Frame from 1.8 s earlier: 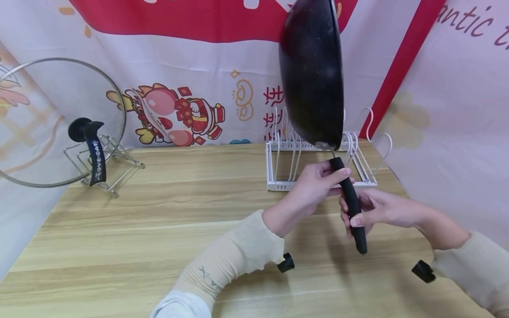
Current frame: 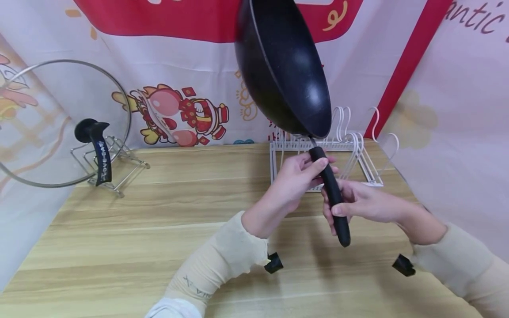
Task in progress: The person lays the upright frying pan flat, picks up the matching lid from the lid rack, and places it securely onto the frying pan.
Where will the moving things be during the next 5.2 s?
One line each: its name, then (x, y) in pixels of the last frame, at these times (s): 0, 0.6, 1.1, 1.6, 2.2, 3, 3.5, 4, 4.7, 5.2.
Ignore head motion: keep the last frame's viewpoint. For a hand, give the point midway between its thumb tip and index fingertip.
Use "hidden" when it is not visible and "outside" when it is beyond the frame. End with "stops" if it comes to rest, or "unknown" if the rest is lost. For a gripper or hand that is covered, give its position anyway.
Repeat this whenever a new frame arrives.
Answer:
black frying pan: (284, 67) (274, 68) (264, 71) (254, 76) (240, 84) (226, 90) (215, 96) (210, 105) (208, 119) (210, 127)
left hand: (325, 158) (318, 161) (310, 159) (301, 159) (288, 160) (271, 164) (264, 164) (258, 168) (253, 177) (251, 184)
right hand: (325, 205) (318, 207) (311, 207) (302, 208) (287, 205) (270, 207) (263, 205) (257, 206) (254, 214) (252, 220)

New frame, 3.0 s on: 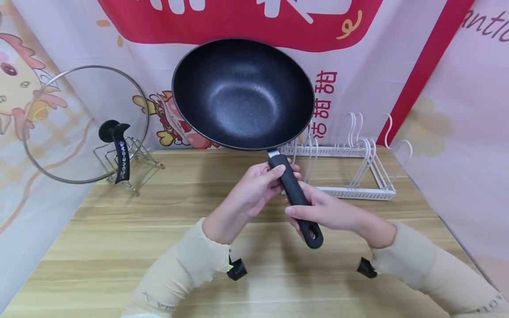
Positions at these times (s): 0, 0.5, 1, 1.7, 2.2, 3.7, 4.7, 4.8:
black frying pan: (243, 95) (232, 100) (227, 108) (224, 122) (225, 130) (225, 148) (225, 152) (225, 153)
left hand: (285, 166) (277, 167) (271, 170) (265, 179) (264, 185) (261, 199) (261, 202) (261, 203)
right hand: (282, 208) (276, 206) (270, 207) (266, 215) (264, 221) (260, 230) (259, 235) (260, 235)

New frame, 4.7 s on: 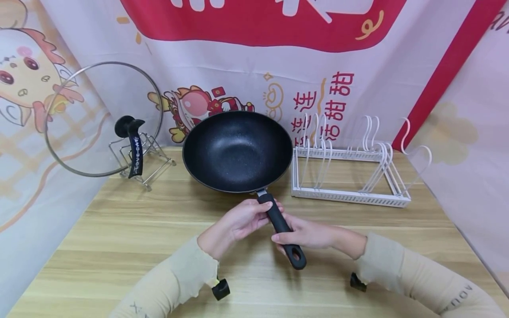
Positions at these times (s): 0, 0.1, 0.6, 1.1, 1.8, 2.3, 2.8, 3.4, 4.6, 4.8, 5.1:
black frying pan: (238, 152) (238, 153) (240, 156) (242, 158) stops

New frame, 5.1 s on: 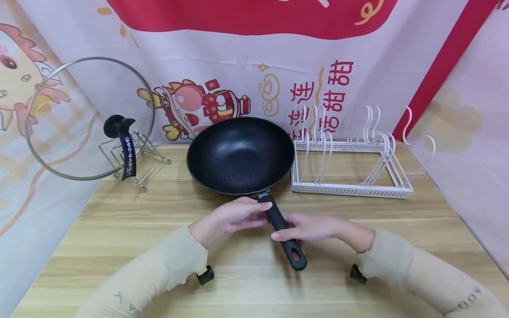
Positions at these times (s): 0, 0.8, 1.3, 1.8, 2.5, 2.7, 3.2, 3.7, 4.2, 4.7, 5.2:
left hand: (269, 210) (223, 181) (186, 157) (151, 141) (115, 140) (116, 145) (119, 149) (120, 150) (119, 150) (121, 153) (121, 156)
right hand: (272, 236) (280, 221) (250, 207) (217, 176) (192, 158) (188, 157) (177, 154) (171, 150) (170, 151) (165, 151) (146, 146)

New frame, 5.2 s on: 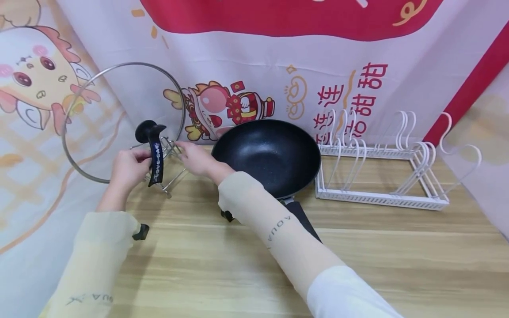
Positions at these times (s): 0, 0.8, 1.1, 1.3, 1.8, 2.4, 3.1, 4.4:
metal wire lid rack: (165, 166) (167, 167) (169, 168) (171, 168) (172, 170) (173, 171) (169, 170) (172, 174)
left hand: (148, 156) (150, 160) (154, 159) (153, 161) (156, 163) (157, 163) (157, 161) (159, 166)

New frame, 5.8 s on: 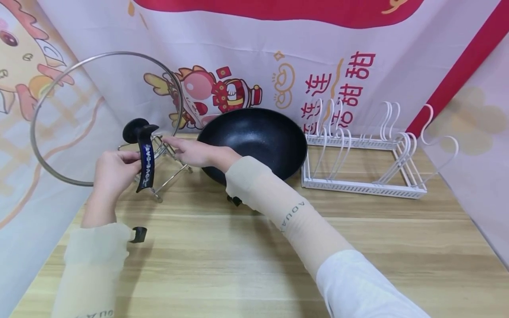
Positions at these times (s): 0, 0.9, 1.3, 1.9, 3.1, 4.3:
glass lid with black handle: (107, 118) (108, 126) stops
right hand: (164, 145) (167, 148) (168, 149) (169, 150) (164, 159) (151, 164)

